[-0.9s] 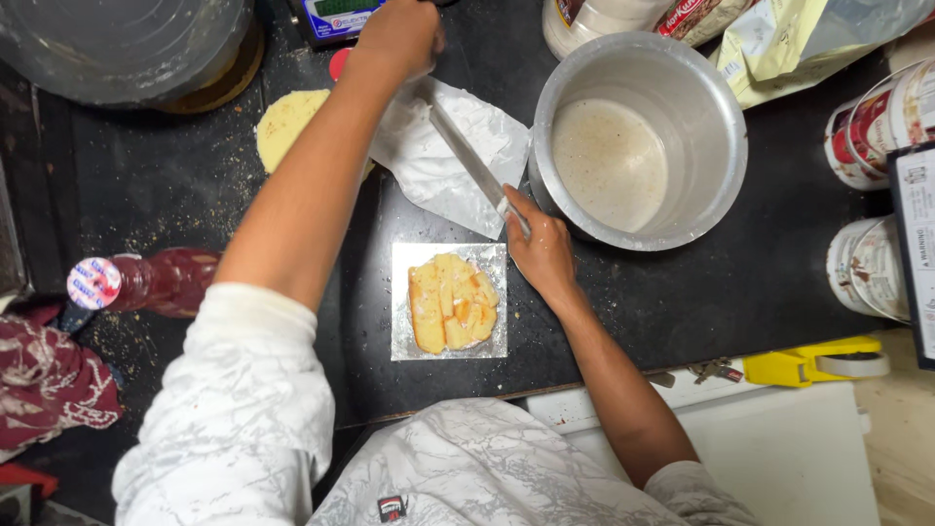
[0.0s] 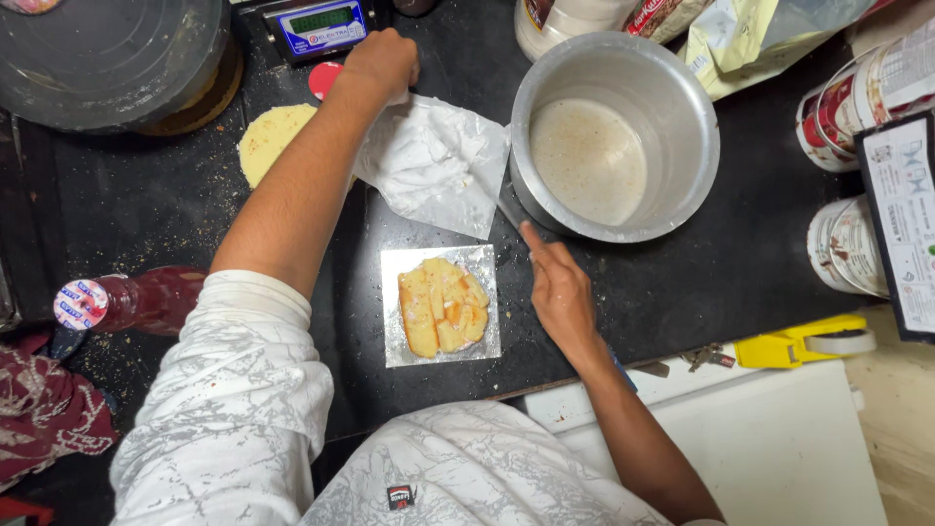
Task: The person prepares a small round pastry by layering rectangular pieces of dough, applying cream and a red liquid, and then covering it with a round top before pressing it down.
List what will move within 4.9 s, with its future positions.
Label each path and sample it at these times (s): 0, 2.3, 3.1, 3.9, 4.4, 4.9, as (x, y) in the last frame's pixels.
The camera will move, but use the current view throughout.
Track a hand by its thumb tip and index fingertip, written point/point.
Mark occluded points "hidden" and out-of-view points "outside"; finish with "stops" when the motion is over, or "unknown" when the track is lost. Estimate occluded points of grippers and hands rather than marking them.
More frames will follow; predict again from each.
long serrated knife with blue handle: (529, 231) (528, 353) (497, 201) (560, 337) (547, 377) (540, 327)
white plastic cream bag: (435, 161) (437, 181) (407, 162) (417, 186) stops
right hand: (538, 264)/(525, 225) (548, 385)/(534, 363) (511, 226)/(508, 191) (580, 371)/(572, 338) (538, 388)/(530, 368) (544, 348)/(543, 319)

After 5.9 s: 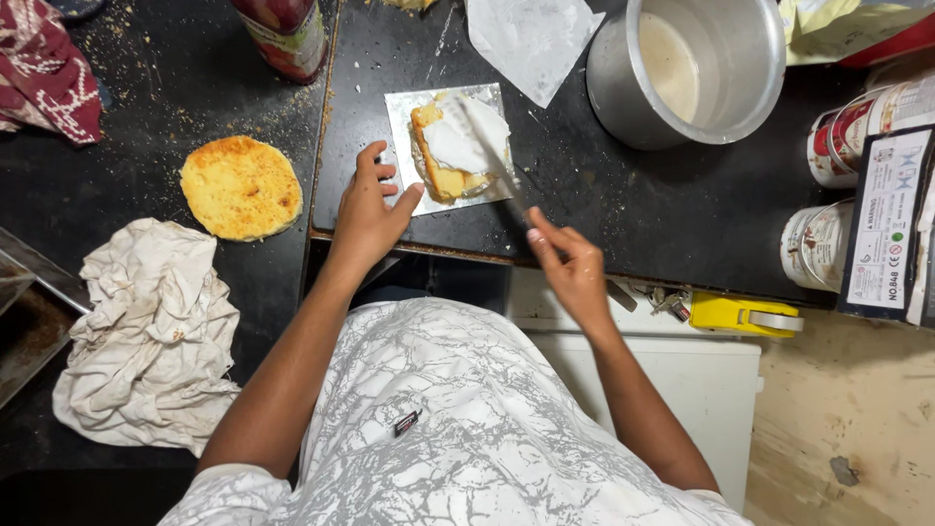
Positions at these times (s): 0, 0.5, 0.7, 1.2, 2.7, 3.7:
long serrated knife with blue handle: (532, 222) (543, 244) (539, 237) (542, 254) (572, 225) (575, 232)
red syrup bottle: (282, 32) (282, 32) (282, 32) (282, 32) (381, 41) (395, 47)
left hand: (419, 189)/(380, 146) (399, 168)/(355, 121) (395, 162)/(351, 116) (358, 104)/(251, 45) (326, 39)/(381, 3) (347, 64)/outside
right hand: (538, 236)/(541, 209) (535, 258)/(533, 232) (541, 249)/(542, 221) (545, 261)/(547, 235) (567, 242)/(574, 216) (571, 248)/(580, 221)

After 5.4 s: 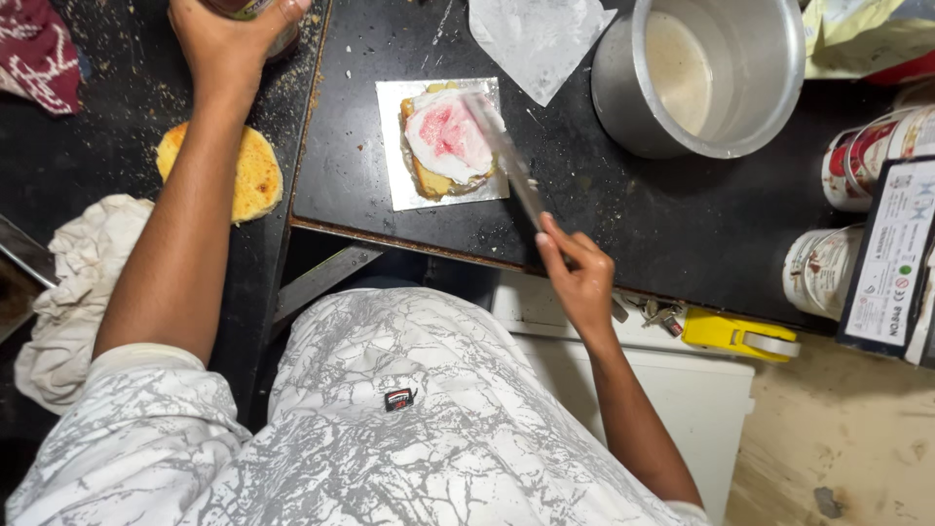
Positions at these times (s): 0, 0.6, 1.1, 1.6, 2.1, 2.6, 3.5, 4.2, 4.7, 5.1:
long serrated knife with blue handle: (544, 222) (547, 225) (534, 221) (593, 122) (510, 154) (301, 174) (338, 48) (364, 75) stops
red syrup bottle: (245, 15) outside outside outside stops
pale yellow chips pouch: (869, 35) (869, 35) (869, 35) (869, 35) (869, 35) (869, 35) outside outside (727, 275) (630, 218)
left hand: (294, 17)/outside (311, 68)/outside (317, 23)/outside (505, 232)/(505, 201) (437, 267)/(410, 305) (268, 373)/(274, 410) (374, 153)/(355, 186) (829, 106)/(780, 115) (626, 169)/(609, 183) (517, 111)/(532, 133)
right hand: (546, 242)/(553, 216) (531, 245)/(535, 219) (541, 240)/(547, 213) (576, 165)/(624, 92) (584, 87)/(565, 65) (491, 165)/(464, 160) outside outside (745, 242)/(749, 243) (608, 180)/(604, 172)

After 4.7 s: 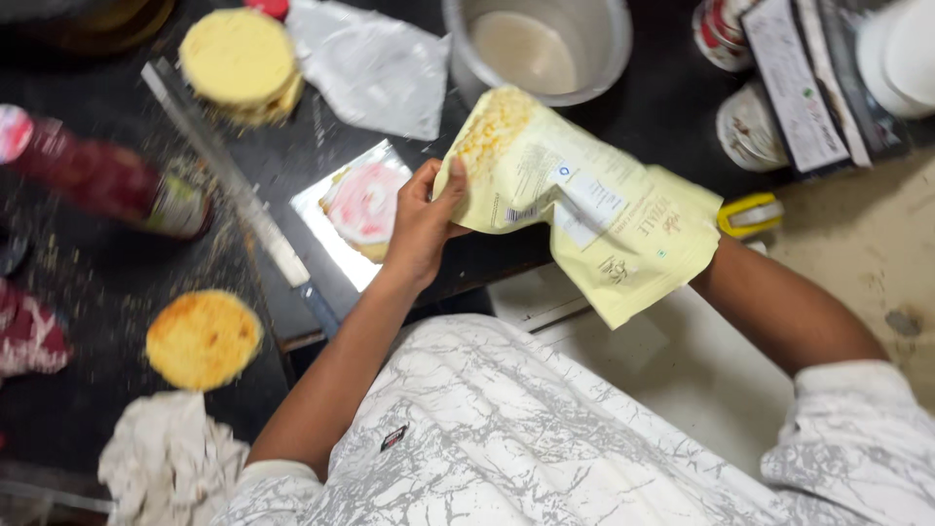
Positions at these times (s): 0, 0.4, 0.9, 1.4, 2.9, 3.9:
pale yellow chips pouch: (584, 202) (443, 219) (290, 115) (215, 141) (197, 157) (200, 165)
left hand: (462, 164)/(468, 180) (337, 174)/(376, 179) (209, 169)/(277, 142) (146, 173)/(216, 127) (140, 185)/(213, 141) (145, 193)/(215, 151)
right hand: (567, 170)/(572, 169) (439, 184)/(433, 179) (448, 69)/(431, 65) (378, 126)/(369, 122) (389, 162)/(379, 163) (350, 220)/(332, 217)

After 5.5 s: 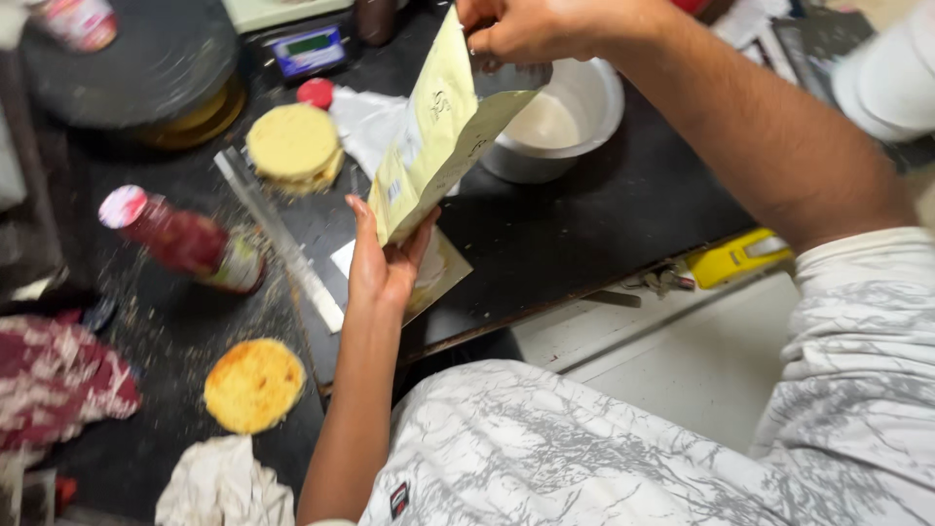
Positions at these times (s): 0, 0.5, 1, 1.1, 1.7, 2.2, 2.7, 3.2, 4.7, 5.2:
long serrated knife with blue handle: (294, 259) (294, 259) (294, 259) (294, 259) (294, 259) (287, 271) (313, 265) (475, 308) (329, 285) (249, 330)
pale yellow chips pouch: (446, 131) outside (580, 135) stops
left hand: (345, 198)/(390, 187) outside/(610, 24) (361, 247)/(361, 240) (301, 290)/(295, 283) (354, 377)/(280, 345) (380, 369)/(322, 359) (360, 385)/(352, 363) (354, 326)/(326, 313) (358, 372)/(371, 366) (286, 401)/(295, 413)
right hand: (465, 55)/(461, 60) outside (650, 38)/(657, 29) (511, 150)/(514, 140) (326, 291)/(324, 263) (283, 281)/(278, 231) (335, 285)/(317, 264) (468, 322)/(468, 310) (364, 198)/(366, 178) (324, 308)/(313, 268)

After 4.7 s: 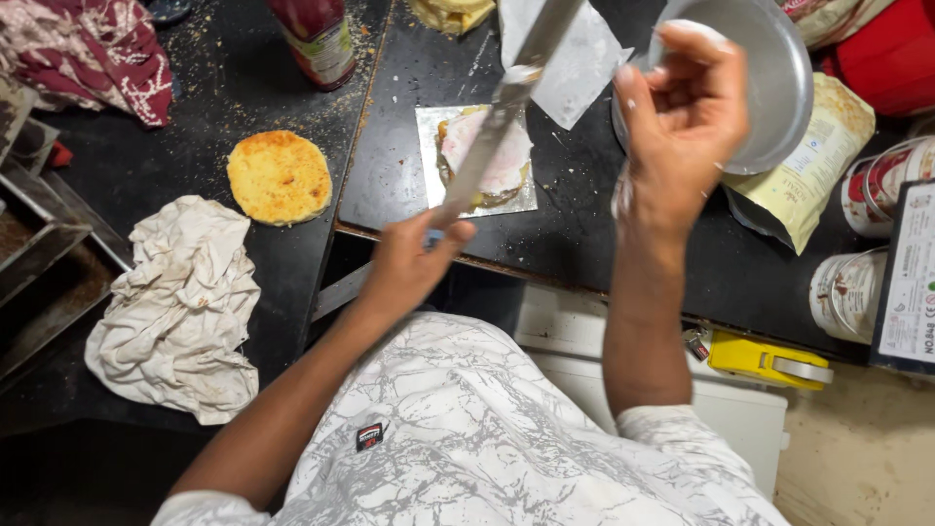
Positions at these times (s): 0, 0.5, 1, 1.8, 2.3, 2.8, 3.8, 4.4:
long serrated knife with blue handle: (489, 134) (384, 126) (629, 163) (599, 176) stops
round golden-brown cake slice: (279, 177) (279, 177) (310, 163) (776, 79) (673, 119) (694, 105) (667, 118) (715, 100)
left hand: (468, 234)/(464, 235) (378, 214)/(368, 230) (327, 171)/(248, 123) (699, 3)/outside (644, 39)/(626, 18) (628, 62)/(613, 39) (642, 89)/(629, 66) (616, 86)/(600, 71)
right hand: (629, 70)/(643, 51) (464, 153)/(477, 107) (618, 165)/(624, 156) (812, 74)/(821, 50) (678, 125)/(707, 81) (708, 104)/(729, 80) (672, 130)/(695, 64) (705, 107)/(733, 89)

